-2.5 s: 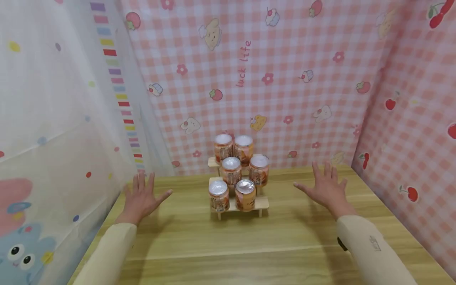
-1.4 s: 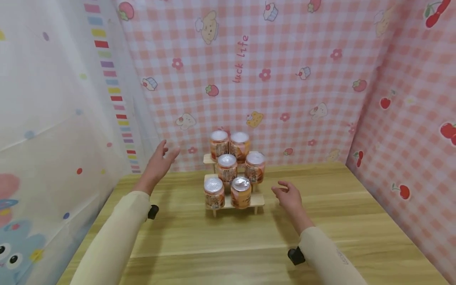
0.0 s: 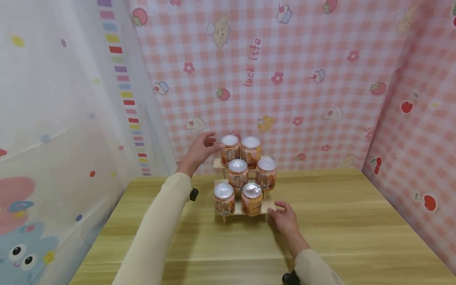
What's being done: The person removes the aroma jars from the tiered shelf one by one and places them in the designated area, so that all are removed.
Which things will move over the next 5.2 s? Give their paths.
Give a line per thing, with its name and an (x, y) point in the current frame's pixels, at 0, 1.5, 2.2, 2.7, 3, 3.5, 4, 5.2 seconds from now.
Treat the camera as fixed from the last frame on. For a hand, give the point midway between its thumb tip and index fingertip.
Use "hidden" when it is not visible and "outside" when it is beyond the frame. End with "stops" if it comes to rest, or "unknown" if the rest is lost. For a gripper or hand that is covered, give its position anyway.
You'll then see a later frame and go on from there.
orange aroma jar with silver lid: (230, 148) (230, 148) (196, 143) (183, 167) (180, 189) (196, 218) (216, 236) (224, 237)
left hand: (219, 139) (228, 143) (196, 136) (183, 159) (181, 181) (196, 209) (215, 226) (208, 166)

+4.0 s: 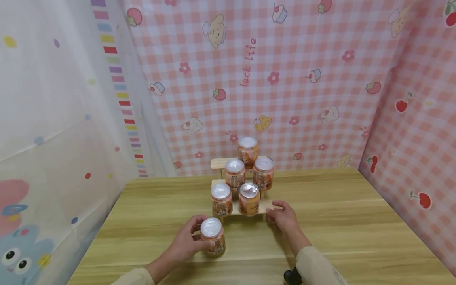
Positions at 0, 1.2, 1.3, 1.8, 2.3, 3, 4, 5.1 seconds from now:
orange aroma jar with silver lid: (248, 150) (248, 150) (248, 150) (248, 150) (248, 151) (215, 132) (183, 228) (197, 240)
left hand: (212, 227) (204, 167) (211, 156) (240, 143) (247, 147) (214, 125) (183, 218) (192, 217)

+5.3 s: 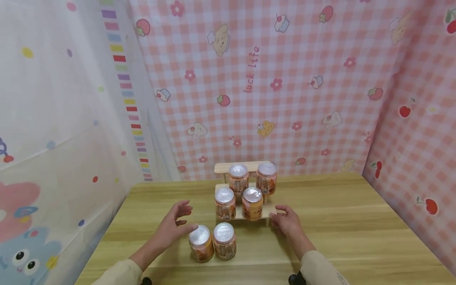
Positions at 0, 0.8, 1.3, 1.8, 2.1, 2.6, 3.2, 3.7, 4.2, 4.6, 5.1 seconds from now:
orange aroma jar with silver lid: (239, 178) (239, 178) (239, 178) (239, 177) (234, 172) (192, 174) (172, 229) (173, 239) (176, 244) stops
left hand: (195, 209) (215, 173) (233, 170) (236, 171) (231, 165) (189, 168) (171, 221) (172, 231) (170, 214) (186, 169) (217, 155)

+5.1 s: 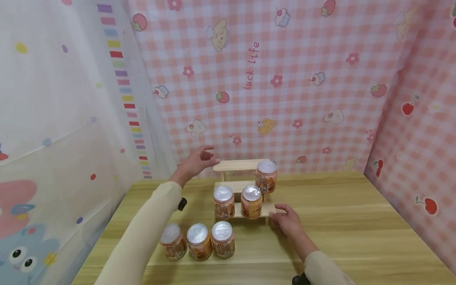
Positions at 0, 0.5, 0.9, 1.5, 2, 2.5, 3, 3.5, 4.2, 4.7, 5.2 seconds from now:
orange aroma jar with silver lid: (266, 176) (266, 176) (266, 176) (267, 176) (282, 180) (274, 204) (256, 236) (248, 239) stops
left hand: (216, 153) (218, 161) stops
right hand: (269, 207) (286, 186) (269, 165) (263, 167) (277, 169) (268, 195) (252, 225) (244, 230) (259, 203) (252, 188) (247, 192)

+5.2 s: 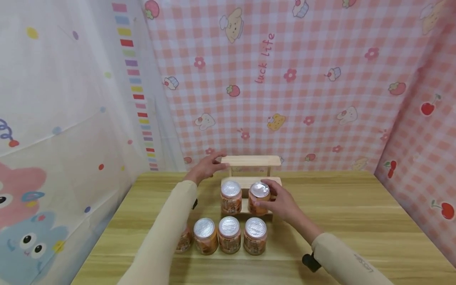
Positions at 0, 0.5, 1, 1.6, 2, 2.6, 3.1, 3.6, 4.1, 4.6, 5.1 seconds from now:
orange aroma jar with silver lid: (259, 198) (267, 199) (283, 213) (282, 233) stops
orange aroma jar with silver lid: (231, 197) (231, 197) (231, 197) (231, 197) (231, 197) (231, 197) (231, 198) (237, 193) (260, 175) (291, 178) (312, 208)
right hand: (256, 189) (262, 190) (279, 203) (278, 222) (276, 209) (231, 186) (228, 188) (234, 183) (258, 166) (288, 169) (309, 198)

